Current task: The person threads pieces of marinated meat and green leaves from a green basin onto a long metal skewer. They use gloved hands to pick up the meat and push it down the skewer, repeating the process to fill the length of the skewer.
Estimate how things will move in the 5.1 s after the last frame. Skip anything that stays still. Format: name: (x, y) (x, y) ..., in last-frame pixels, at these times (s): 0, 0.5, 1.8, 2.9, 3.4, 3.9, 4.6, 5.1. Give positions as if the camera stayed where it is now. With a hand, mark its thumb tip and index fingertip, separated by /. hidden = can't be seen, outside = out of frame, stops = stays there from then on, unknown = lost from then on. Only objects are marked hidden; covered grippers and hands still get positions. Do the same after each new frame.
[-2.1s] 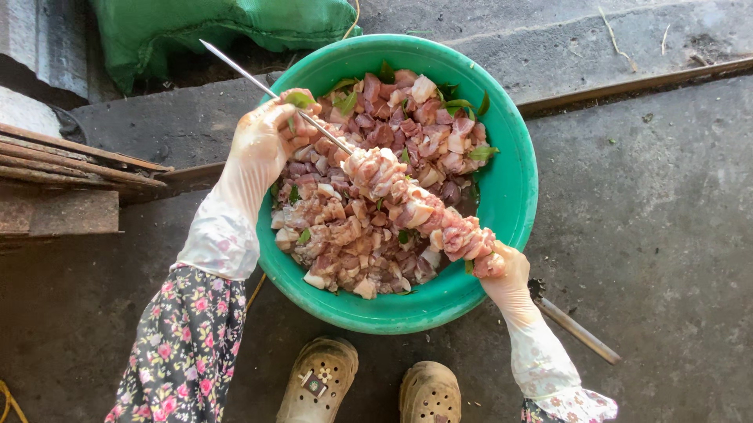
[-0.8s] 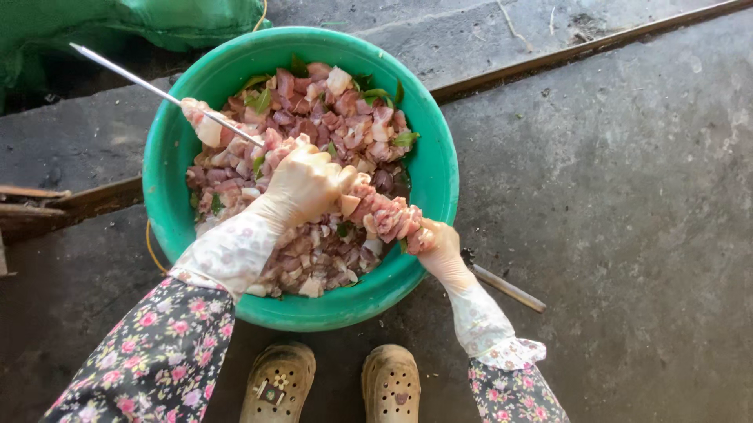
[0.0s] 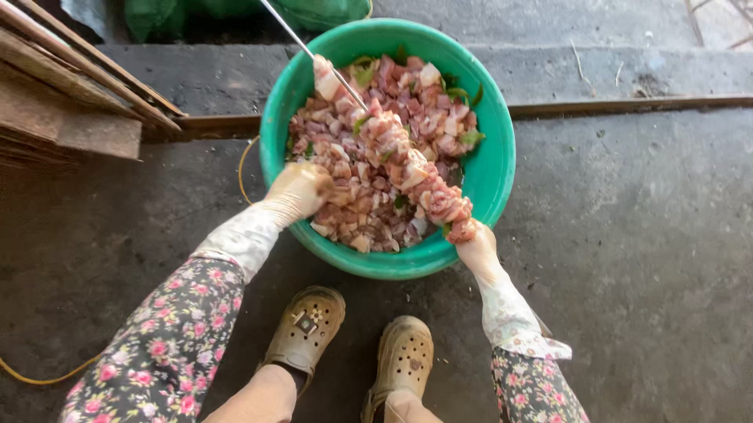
left hand: (322, 192)/(323, 185) (277, 142)/(276, 143) (332, 72)/(332, 58) (308, 163)/(307, 156) (307, 174)/(314, 173) (304, 186)/(306, 186) (319, 186)/(328, 179) (322, 182)/(322, 181)
right hand: (452, 232)/(455, 233) (455, 228)/(463, 217) (455, 231)/(463, 229) (461, 230)/(469, 216) (461, 232)/(464, 223) (465, 233)/(468, 230) (465, 231)/(470, 225) (466, 229)/(472, 220)

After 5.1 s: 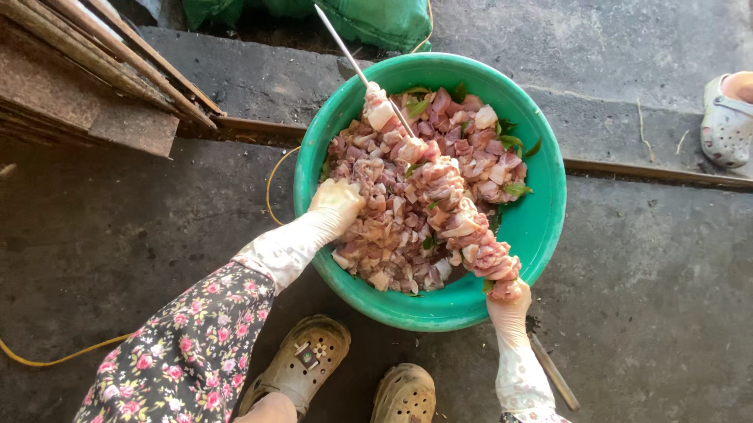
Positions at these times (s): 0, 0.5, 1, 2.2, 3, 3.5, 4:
long metal skewer with meat: (447, 194) (439, 184) (453, 192) (444, 184) (437, 192) stops
meat piece with small leaf: hidden hidden (407, 172) hidden (384, 128) (392, 112) (415, 148)
left hand: (353, 205)/(353, 204) (373, 206)/(381, 201) (404, 166)/(413, 172) unknown
right hand: (490, 277)/(497, 269) (486, 263)/(491, 272) (489, 227)/(486, 223) (490, 243)/(482, 240) (479, 267)/(483, 260) (473, 272)/(476, 266) (477, 266)/(477, 261)

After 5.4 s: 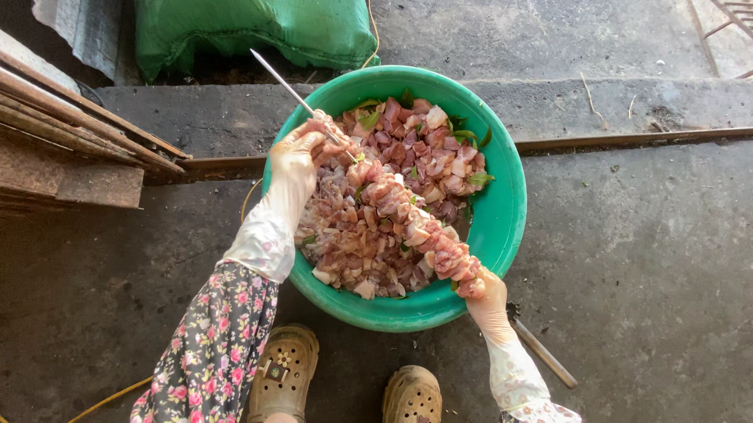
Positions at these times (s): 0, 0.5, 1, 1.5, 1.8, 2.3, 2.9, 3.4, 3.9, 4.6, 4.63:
pink meat chunk: hidden hidden hidden hidden hidden hidden hidden hidden (329, 218) (310, 156) (310, 155)
left hand: (320, 132)/(323, 122) (343, 168)/(354, 152) (327, 170)/(328, 160) (323, 134)/(327, 125) (331, 151)/(337, 136) (315, 196)/(321, 187) (328, 236)/(329, 224) (340, 226)/(341, 219) (329, 218)/(332, 211) (318, 142)/(320, 134) (319, 141)/(322, 133)

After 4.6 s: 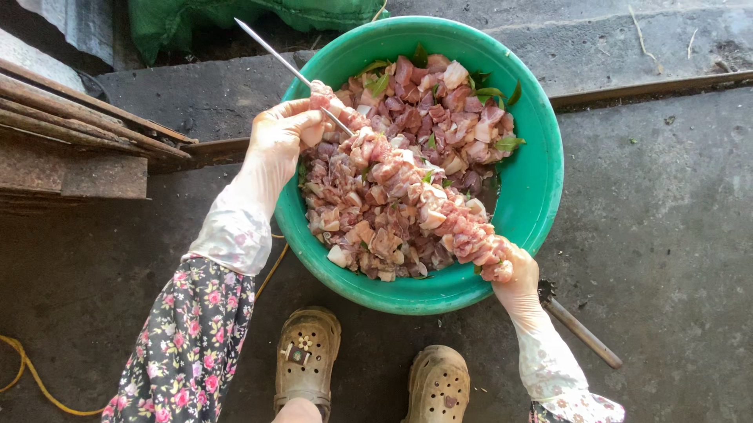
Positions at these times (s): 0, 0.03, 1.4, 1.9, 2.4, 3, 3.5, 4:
long metal skewer with meat: (414, 190) (415, 191) (414, 195) (411, 199) (420, 175) (422, 182) (412, 189) (417, 187)
pink meat chunk: (313, 129) (313, 128) (333, 127) (342, 137) hidden hidden hidden hidden
left hand: (320, 113)/(322, 102) (321, 111)/(324, 101) (316, 97)/(330, 101) (318, 115)/(333, 119) (375, 127)/(384, 136) (402, 116)/(397, 125) (373, 199)/(371, 196) (362, 194)/(365, 195)

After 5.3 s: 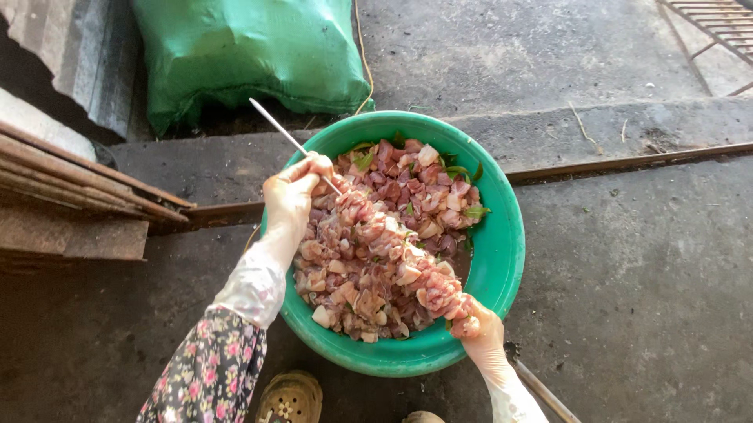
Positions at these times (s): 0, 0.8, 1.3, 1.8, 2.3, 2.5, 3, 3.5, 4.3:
meat chunk with green leaf: hidden hidden hidden hidden (297, 238) (302, 242) (323, 262) (309, 217) (306, 169)
left hand: (319, 171)/(324, 162) (340, 202)/(343, 198) (367, 207)/(367, 206) (322, 259)/(322, 251) (306, 245)/(308, 245) (307, 253)/(308, 244) (320, 264)/(328, 262) (310, 223)/(312, 208) (309, 172)/(316, 166)
right hand: (455, 319)/(455, 300) (455, 318)/(456, 300) (453, 318)/(454, 312) (451, 323)/(454, 313) (452, 327)/(457, 318) (451, 328)/(456, 319) (450, 328)/(455, 319) (448, 327)/(453, 316) (451, 322)/(455, 312)

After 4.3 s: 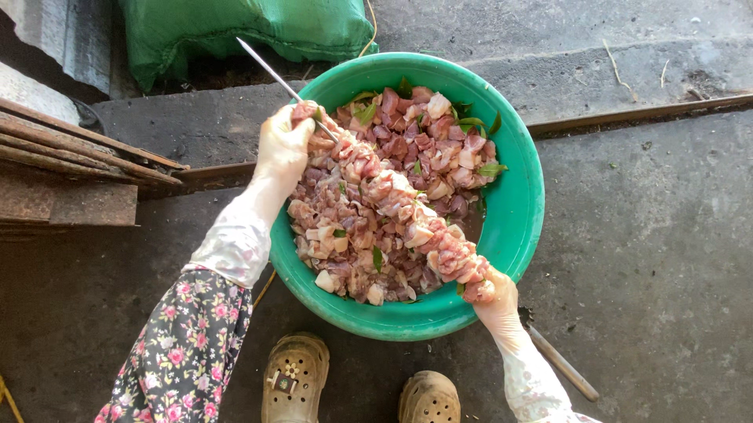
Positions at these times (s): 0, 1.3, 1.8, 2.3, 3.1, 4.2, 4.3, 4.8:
meat chunk with green leaf: (307, 115) (321, 141) (348, 159) hidden hidden hidden hidden hidden
left hand: (311, 119)/(319, 112) (296, 123)/(311, 124) (326, 164)/(335, 139) (299, 158)/(310, 155) (302, 126)/(314, 124) (340, 259)/(346, 253) (363, 285)/(370, 283) (353, 275)/(360, 271)

